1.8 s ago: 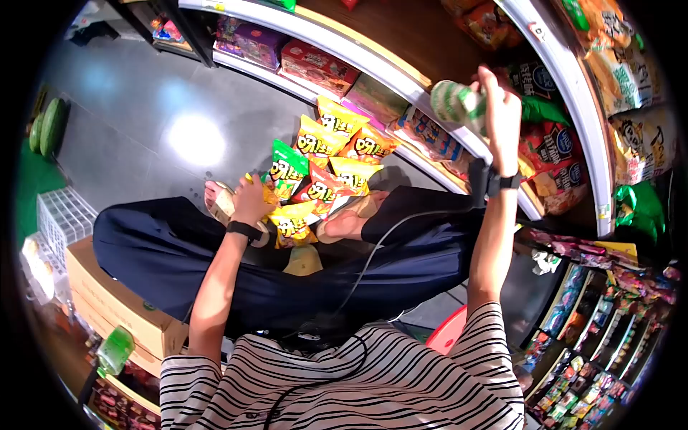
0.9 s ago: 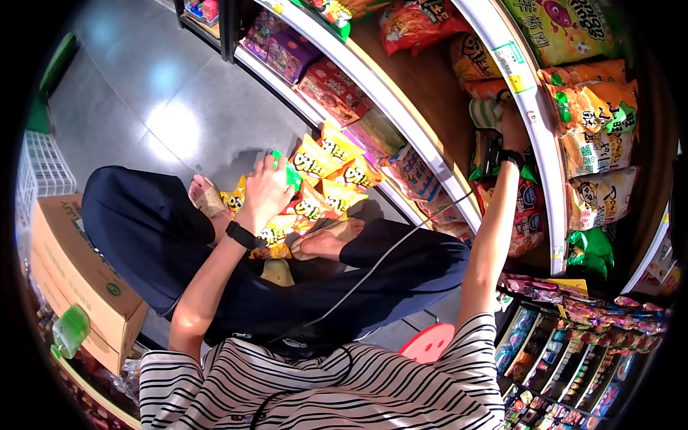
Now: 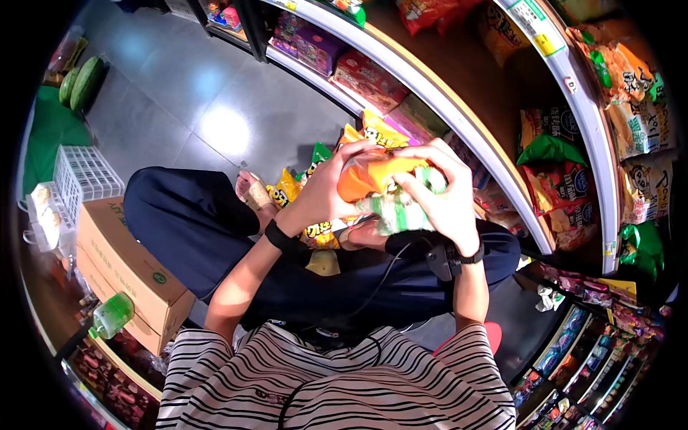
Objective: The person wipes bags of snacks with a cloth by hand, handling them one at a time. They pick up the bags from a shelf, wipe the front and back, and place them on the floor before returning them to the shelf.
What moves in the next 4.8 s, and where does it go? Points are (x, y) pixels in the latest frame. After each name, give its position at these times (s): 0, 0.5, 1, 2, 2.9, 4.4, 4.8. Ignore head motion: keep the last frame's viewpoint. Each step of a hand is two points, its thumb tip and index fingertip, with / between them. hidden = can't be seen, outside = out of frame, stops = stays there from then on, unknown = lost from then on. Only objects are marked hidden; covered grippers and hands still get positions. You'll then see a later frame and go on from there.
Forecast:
green and white striped cloth: (404, 206) (392, 142) (430, 136) (366, 196) (355, 193) hidden hidden
orange snack bag: (374, 174) (355, 164) (352, 151) (400, 167) (363, 130) (428, 201) (442, 196)
left hand: (373, 204)/(367, 137) (366, 171)/(356, 143) (330, 150)/(341, 139) (348, 165)/(367, 157) (316, 139)/(341, 137) (371, 183)/(374, 188) (368, 185)/(374, 188)
right hand: (402, 176)/(405, 155) (396, 187)/(395, 154) (445, 166)/(444, 149) (366, 223)/(360, 192) (370, 221)/(367, 198) (461, 189)/(461, 187) (474, 186)/(472, 189)

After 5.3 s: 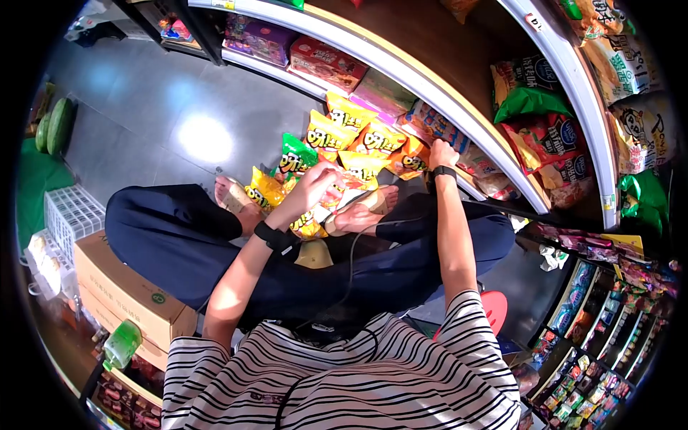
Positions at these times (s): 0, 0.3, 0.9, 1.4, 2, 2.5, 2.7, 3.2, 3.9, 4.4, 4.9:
green and white striped cloth: hidden (424, 170) (461, 23) (409, 175) (367, 125) (351, 159) (372, 133) (363, 130) (417, 111) (337, 161) (337, 199)
yellow snack bag: (460, 8) (460, 8) outside (333, 134) (318, 155) (303, 136) (326, 158) (321, 166) (333, 165) (316, 204) (300, 155)
left hand: (335, 171)/(341, 172) (341, 171)/(345, 170) (322, 164)/(326, 162) (267, 128)/(280, 113) (322, 154)/(322, 135) (307, 146)/(301, 126) (342, 186)/(324, 127) (340, 196)/(326, 138) (306, 143)/(300, 119) (307, 146)/(329, 145) (269, 126)/(310, 124)
right hand: (435, 145)/(435, 146) (424, 132)/(434, 131) outside (424, 113)/(422, 111) (397, 138)/(382, 117) (373, 182)/(359, 160) (364, 157)/(368, 113) (361, 154)/(355, 125) (436, 119)/(424, 98) (341, 193)/(328, 160) (342, 220)/(336, 194)

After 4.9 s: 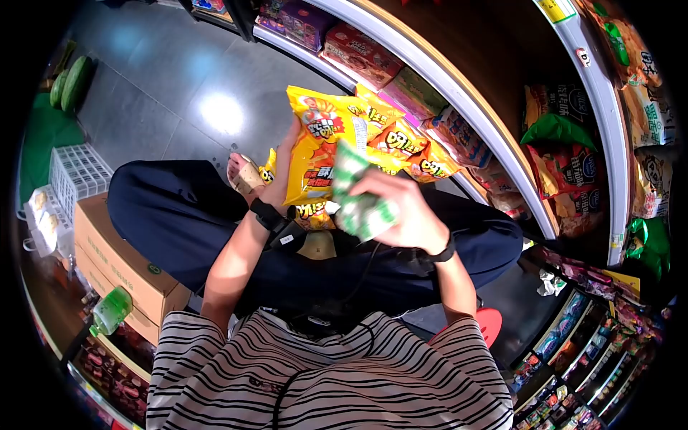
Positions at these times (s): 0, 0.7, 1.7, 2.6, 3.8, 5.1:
green and white striped cloth: (360, 196) (357, 188) (385, 191) (512, 36) (313, 131) (305, 133)
yellow snack bag: (328, 145) (307, 144) (368, 140) (492, 8) outside hidden
yellow snack bag: (368, 164) (368, 164) (368, 164) (368, 164) (396, 153) (467, 6)
left hand: (298, 110)/(340, 114) (277, 119)/(306, 108) (357, 180)/(344, 127) (341, 168)/(342, 137) (311, 128)/(306, 110) (315, 138)/(308, 114)
right hand: (362, 218)/(359, 190) (343, 209)/(350, 178) (373, 158)/(377, 150) (526, 7)/(520, 10) (402, 155)/(404, 134) (460, 24)/outside

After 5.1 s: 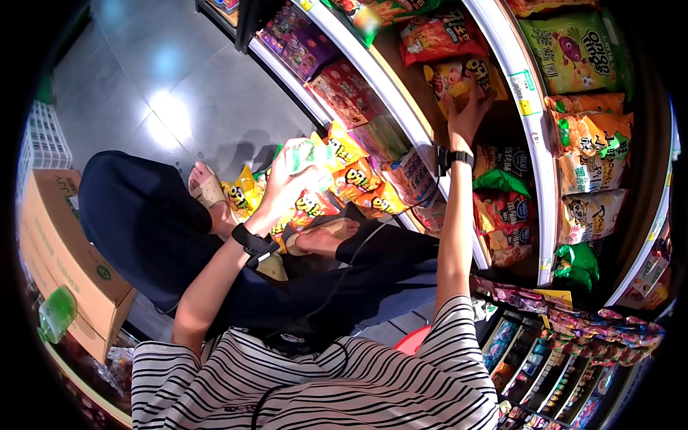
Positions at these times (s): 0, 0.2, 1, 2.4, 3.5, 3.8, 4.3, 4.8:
green and white striped cloth: (305, 159) (307, 159) (267, 128) (295, 149) (258, 128) (265, 125) (277, 140) (284, 144)
yellow snack bag: (282, 228) (282, 228) (282, 228) (461, 90) (456, 101) stops
yellow snack bag: (242, 193) (242, 193) (242, 193) (242, 193) (250, 193) (384, 191) (493, 156) (492, 137)
left hand: (314, 165)/(311, 142) (311, 162)/(312, 140) (272, 126)/(270, 112) (304, 149)/(298, 129) (259, 119)/(256, 110) (263, 118)/(261, 108) (278, 132)/(274, 122) (288, 138)/(285, 127)
right hand: (445, 93)/(473, 72) (446, 89)/(472, 66) (298, 204)/(300, 191) (464, 96)/(502, 81) (251, 202)/(262, 181) (384, 206)/(393, 180) (505, 167)/(518, 169) (467, 141)/(498, 133)

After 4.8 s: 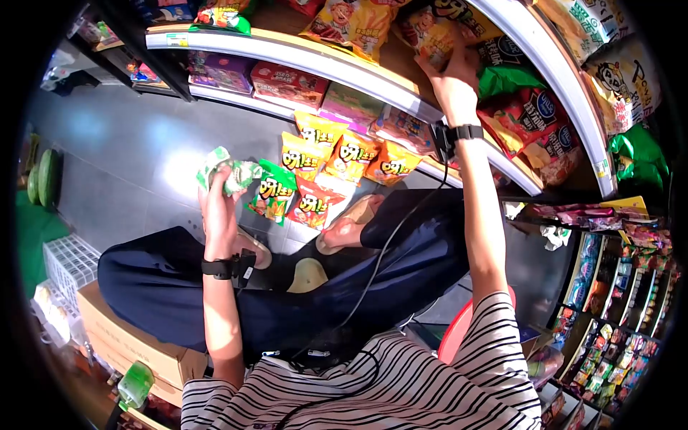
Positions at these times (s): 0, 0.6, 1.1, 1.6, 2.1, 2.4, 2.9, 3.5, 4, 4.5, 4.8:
green and white striped cloth: (228, 172) (228, 170) (219, 168) (234, 167) (255, 177) (264, 178) (264, 177) (257, 178) (221, 172) (214, 175) (224, 172)
yellow snack bag: (441, 30) (428, 13) (427, 18) (427, 18) (427, 18) (427, 18) hidden hidden hidden hidden hidden
red snack bag: (314, 204) (314, 204) (314, 204) (315, 205) (305, 182) (386, 116) (431, 26) (418, 15) (400, 6) stops
green snack bag: (273, 191) (273, 191) (273, 191) (273, 191) (273, 191) (273, 191) (273, 191) (273, 191) (273, 191) (279, 201) (381, 135)
left hand: (225, 166)/(222, 155) (226, 163)/(223, 153) (217, 161)/(215, 152) (233, 166)/(227, 150) (280, 185)/(266, 160) (273, 182)/(263, 153) (271, 179)/(262, 154) (263, 174)/(252, 154) (217, 169)/(212, 157) (209, 171)/(205, 158) (223, 167)/(218, 154)
right hand: (425, 53)/(453, 24) (438, 21)/(443, 3) (317, 185)/(331, 159) (325, 192)/(320, 176) (326, 184)/(341, 111) (406, 144)/(442, 88) (441, 41)/(471, 9) (424, 42)/(427, 6) (288, 182)/(291, 161) (292, 190)/(286, 175) (436, 128)/(435, 102)

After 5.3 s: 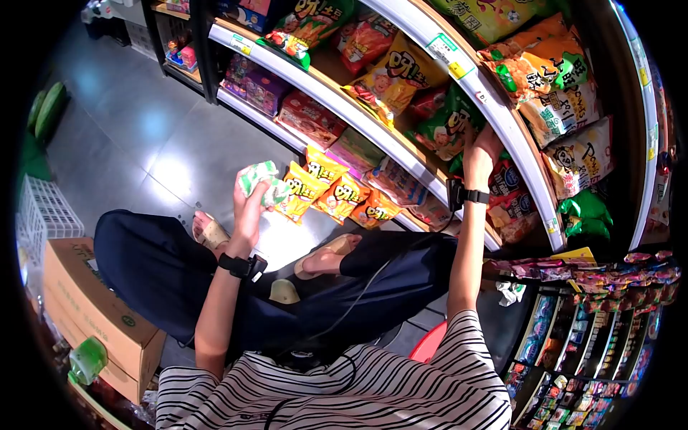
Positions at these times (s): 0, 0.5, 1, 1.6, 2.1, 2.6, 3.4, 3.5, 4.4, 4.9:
green and white striped cloth: (263, 183) (268, 185) (274, 187) (274, 188) (270, 182) (263, 181) (272, 189) (273, 188) (277, 186) (287, 182)
green snack bag: (447, 123) (428, 113) (434, 110) (442, 106) (426, 100) stops
orange snack bag: (299, 191) (299, 191) (299, 191) (299, 191) (299, 191) (291, 201) (426, 122) (425, 122) (433, 122) (433, 122)
left hand: (266, 178)/(260, 165) (272, 181)/(266, 169) (276, 183)/(271, 170) (277, 184)/(271, 170) (278, 182)/(272, 168) (268, 180)/(262, 166) (278, 184)/(272, 170) (279, 184)/(272, 170) (284, 185)/(277, 172) (293, 180)/(287, 166)
right hand: (464, 124)/(490, 108) (414, 138)/(459, 115) (414, 128)/(458, 107) (415, 115)/(460, 101) (352, 173)/(356, 162) (300, 205)/(304, 185) (446, 127)/(460, 102) (439, 123)/(458, 98) (434, 161)/(437, 154) (378, 217)/(387, 215)

